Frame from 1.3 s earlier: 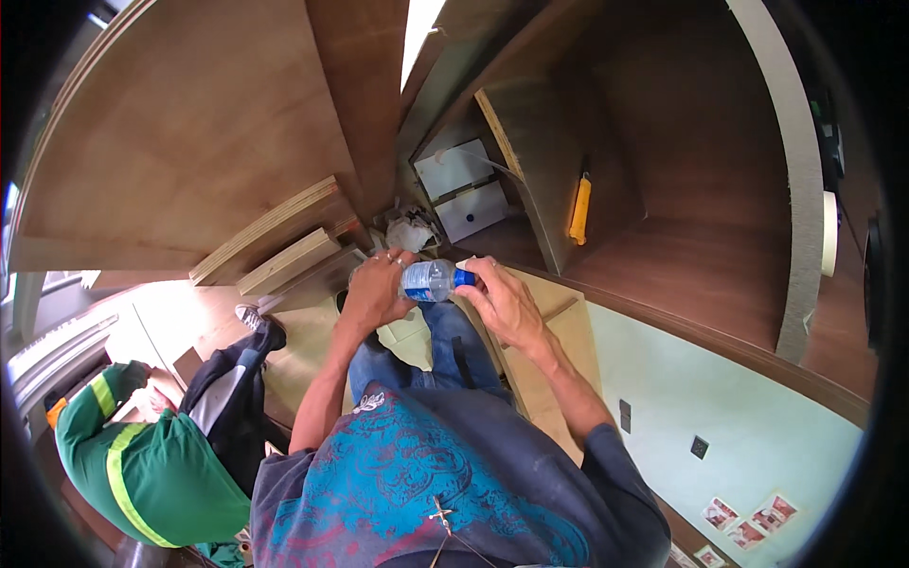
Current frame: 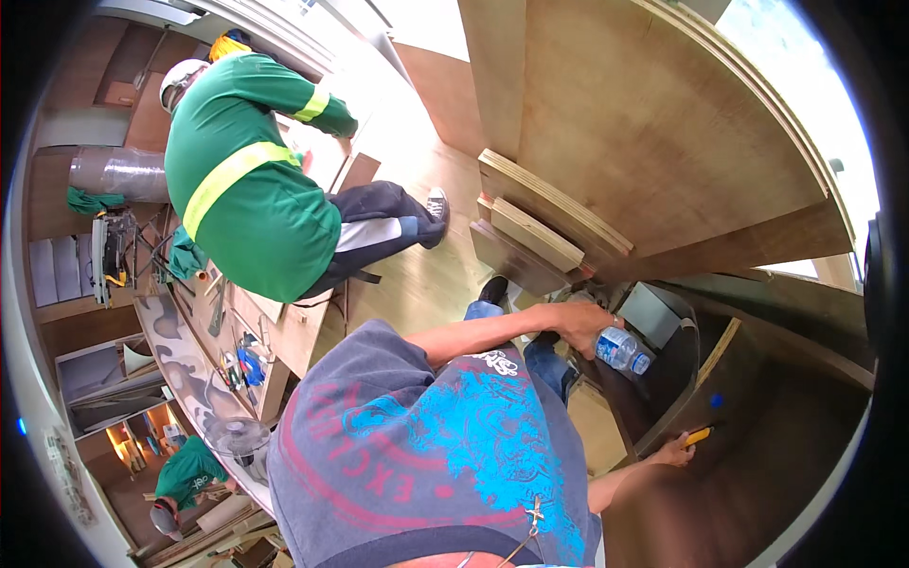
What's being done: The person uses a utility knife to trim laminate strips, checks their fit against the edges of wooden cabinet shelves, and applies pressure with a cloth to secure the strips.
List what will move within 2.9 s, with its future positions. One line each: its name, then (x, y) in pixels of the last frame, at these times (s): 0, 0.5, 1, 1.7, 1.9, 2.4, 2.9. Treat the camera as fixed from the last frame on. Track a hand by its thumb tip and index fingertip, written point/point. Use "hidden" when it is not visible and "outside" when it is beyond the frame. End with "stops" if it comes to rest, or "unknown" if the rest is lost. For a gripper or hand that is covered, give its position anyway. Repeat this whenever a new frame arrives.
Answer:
clear plastic water bottle with blue label: (608, 342) (640, 301) (671, 309) (675, 342) (666, 348) (663, 353) (661, 357)
yellow utility knife: (695, 437) (676, 431) (647, 442) (649, 447) (647, 452) (642, 461) (642, 463)
left hand: (590, 361)/(616, 338) (623, 308)/(648, 292) (663, 301)/(686, 307) (675, 328)/(693, 345) (664, 331)/(686, 348) (655, 338)/(681, 363) (654, 345)/(678, 362)
right hand: (690, 431)/(695, 444) (676, 438)/(679, 428) (637, 449)/(644, 436) (646, 446)/(649, 444) (644, 452)/(643, 454) (642, 459)/(640, 466) (642, 459)/(639, 463)

